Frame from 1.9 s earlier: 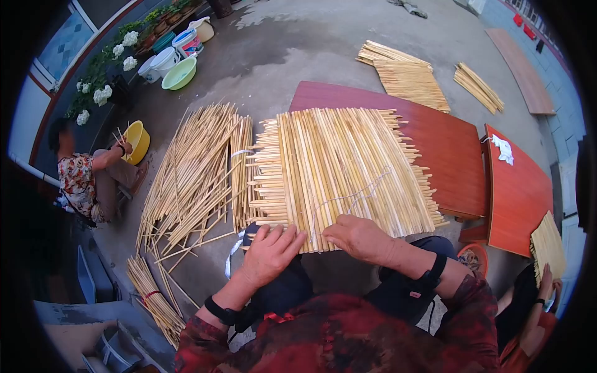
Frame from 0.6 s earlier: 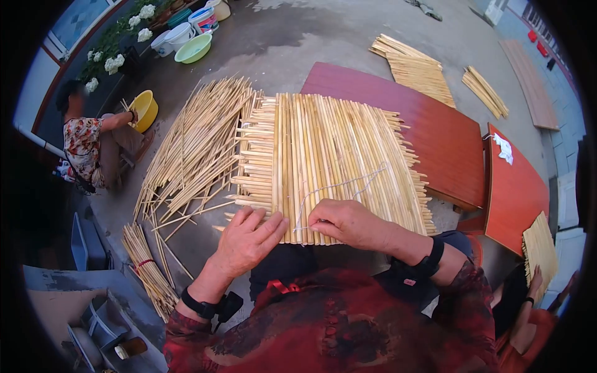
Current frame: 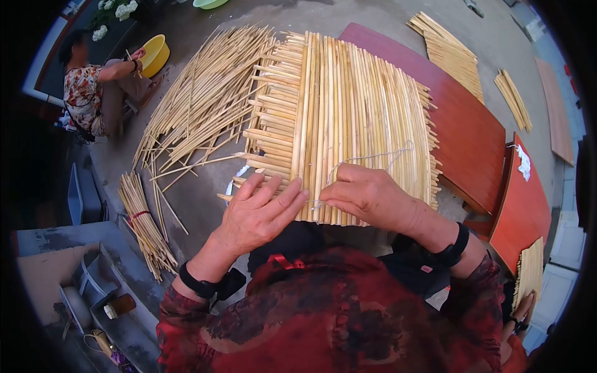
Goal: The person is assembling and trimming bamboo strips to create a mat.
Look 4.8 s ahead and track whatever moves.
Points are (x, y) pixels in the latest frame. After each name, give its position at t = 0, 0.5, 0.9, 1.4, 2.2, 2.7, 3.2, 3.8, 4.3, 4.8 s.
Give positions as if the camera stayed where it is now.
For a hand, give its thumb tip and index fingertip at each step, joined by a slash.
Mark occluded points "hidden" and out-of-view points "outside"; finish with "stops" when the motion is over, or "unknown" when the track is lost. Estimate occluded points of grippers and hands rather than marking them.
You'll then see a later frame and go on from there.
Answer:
bamboo stick mat: (343, 126) (338, 132) (338, 132) (337, 118) (465, 300) (392, 186) (346, 177) (335, 173) (298, 160) (289, 156)
needle with white thread: (320, 201) (313, 212) (313, 213) (317, 184) (338, 112) (338, 112) (338, 112) (338, 112) (319, 108) (319, 106)
right hand: (333, 206)/(331, 199) (337, 213)/(328, 210) (338, 214)/(325, 211) (343, 211)/(338, 203) (459, 298)/(491, 272) (443, 232)/(452, 204) (386, 213)/(386, 182) (373, 176)/(370, 155) (338, 115)/(325, 107) (346, 102)/(325, 99)

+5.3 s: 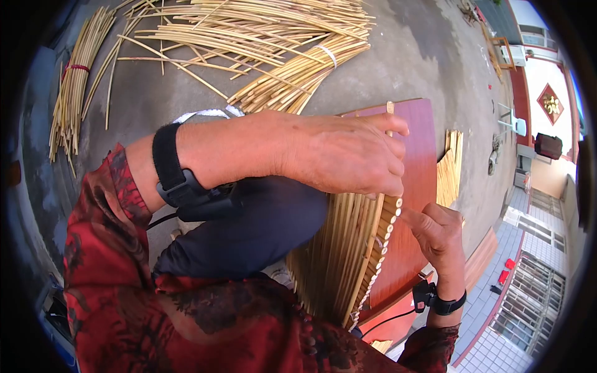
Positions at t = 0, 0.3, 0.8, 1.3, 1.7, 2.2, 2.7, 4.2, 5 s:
needle with white thread: (399, 214) (393, 224) (394, 222) (392, 218) (396, 220) (399, 217) (395, 217) (383, 214) (380, 214)
left hand: (374, 186)/(388, 194) (373, 187)/(388, 194) (372, 188)/(385, 193) (373, 188)/(382, 192) (374, 188)/(383, 190) (375, 195)/(380, 192) (378, 194)/(376, 191) (363, 189)/(375, 185) (357, 194)/(376, 185)
right hand: (407, 224)/(401, 208) (386, 227)/(391, 214) (390, 225)/(390, 213) (386, 222)/(390, 214) (406, 232)/(406, 216) (405, 228)/(399, 211) (397, 225)/(394, 214) (383, 215)/(379, 203) (379, 216)/(374, 203)

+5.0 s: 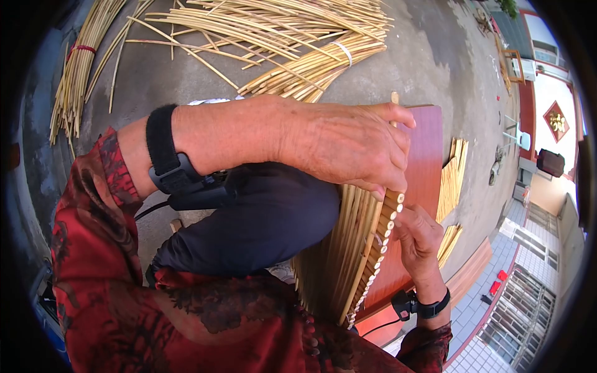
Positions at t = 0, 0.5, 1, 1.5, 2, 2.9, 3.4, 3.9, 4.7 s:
bamboo stick mat: (352, 242) (352, 242) (354, 246) (354, 249) (353, 250) (352, 248) (358, 250) (370, 277) (362, 330)
left hand: (379, 200)/(397, 193) (381, 200)/(399, 193) (380, 197)/(400, 193) (386, 200)/(405, 194) (390, 197)/(408, 192) (392, 199)/(406, 193) (393, 196)/(410, 191) (412, 228)/(425, 221) (448, 287)/(471, 272)
right hand: (392, 221)/(390, 208) (390, 219)/(392, 211) (390, 215)/(393, 197) (376, 217)/(390, 197) (381, 213)/(397, 183) (383, 212)/(401, 186) (391, 213)/(421, 179) (381, 300)/(391, 297) (379, 369)/(393, 356)

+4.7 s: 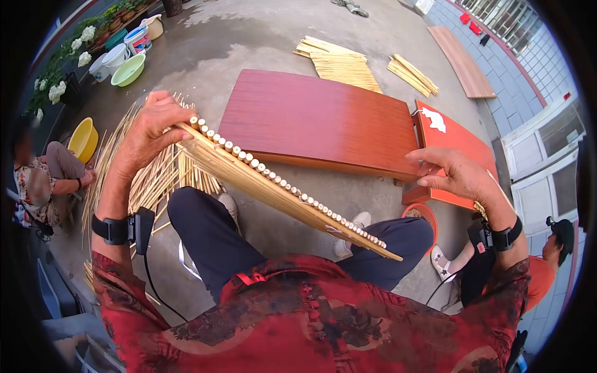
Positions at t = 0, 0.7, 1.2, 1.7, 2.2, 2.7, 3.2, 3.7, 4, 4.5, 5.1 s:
bamboo stick mat: (275, 194) (335, 114) (338, 98) (305, 117) (292, 132) (276, 127) (291, 106) (285, 117) (273, 133) (267, 138) (266, 155)
needle with white thread: hidden hidden hidden hidden hidden (229, 154) (221, 154) (234, 120) (297, 103) (259, 172) (281, 196)
left hand: (183, 137)/(184, 118) (188, 67)/(187, 44) (222, 114)/(218, 107) (208, 143)/(208, 143) (218, 165)/(216, 164) (223, 171)/(217, 168) (223, 169)/(222, 162) (227, 164)/(225, 166) (228, 165)/(225, 164) (240, 187)/(242, 171) (239, 184)/(246, 159)
right hand: (418, 184)/(409, 160) (378, 187)/(387, 160) (316, 134)/(323, 106) (286, 201)/(284, 175) (271, 167)/(272, 161) (236, 158)/(235, 152) (235, 160)/(231, 154) (239, 110)/(234, 123) (298, 67)/(298, 77) (263, 182)/(261, 168) (287, 207)/(286, 203)

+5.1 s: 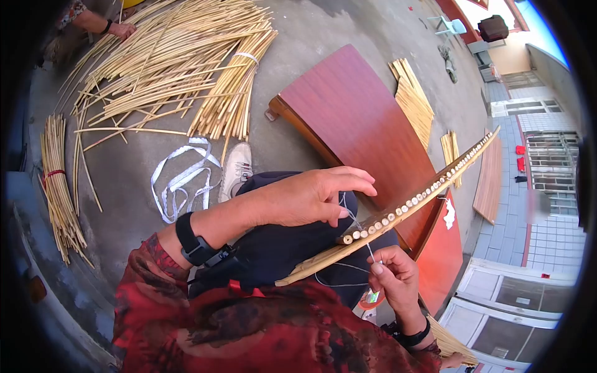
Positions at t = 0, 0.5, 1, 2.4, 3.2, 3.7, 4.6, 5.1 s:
bamboo stick mat: (401, 213) (401, 213) (406, 209) (416, 203) (411, 198) (437, 220) (419, 204) (428, 189)
needle with white thread: (371, 252) (375, 265) (433, 292) (348, 257) (344, 250) (352, 291) (375, 284) (384, 281)
left hand: (345, 214)/(370, 194) (333, 207)/(340, 202) (332, 201)/(333, 202) (323, 215)/(333, 191) (319, 210)/(327, 183) (364, 245)/(370, 210) (344, 210)/(344, 179) (341, 212)/(351, 184)
right hand: (372, 267)/(371, 261) (378, 281)/(377, 279) (443, 301)/(442, 300) (345, 270)/(341, 261) (338, 271)/(335, 267) (348, 311)/(341, 301) (320, 299)/(320, 279) (389, 298)/(385, 294)

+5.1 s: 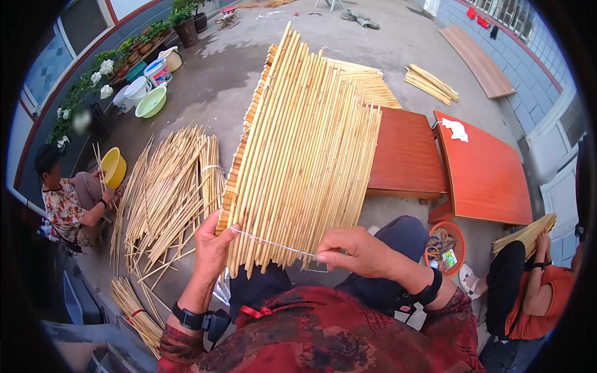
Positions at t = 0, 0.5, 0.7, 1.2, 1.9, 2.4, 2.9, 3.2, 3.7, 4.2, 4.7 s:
bamboo stick mat: (297, 159) (288, 157) (290, 165) (275, 142) (381, 211) (332, 191) (308, 185) (300, 193) (298, 201) (299, 200) (318, 210)
needle with white thread: (308, 255) (340, 266) (354, 248) (366, 241) (352, 265) (407, 241) (477, 242) (486, 255) (494, 248) (554, 200) (425, 180)
left hand: (240, 225)/(238, 206) (262, 198)/(258, 186) (256, 200)/(254, 189) (200, 207)/(196, 177) (221, 241)/(234, 212) (250, 200)/(265, 176) (243, 202)/(252, 178) (238, 202)/(236, 179) (234, 203)/(237, 187) (238, 199)/(236, 190) (259, 224)/(257, 209)
right hand: (327, 267)/(330, 266) (354, 274)/(356, 273) (372, 254)/(373, 254) (368, 245)/(366, 248) (361, 273)/(358, 270) (432, 245)/(428, 247) (493, 256)/(493, 257) (503, 262)/(503, 263) (521, 245)/(520, 247) (544, 202)/(542, 209) (426, 188)/(426, 187)

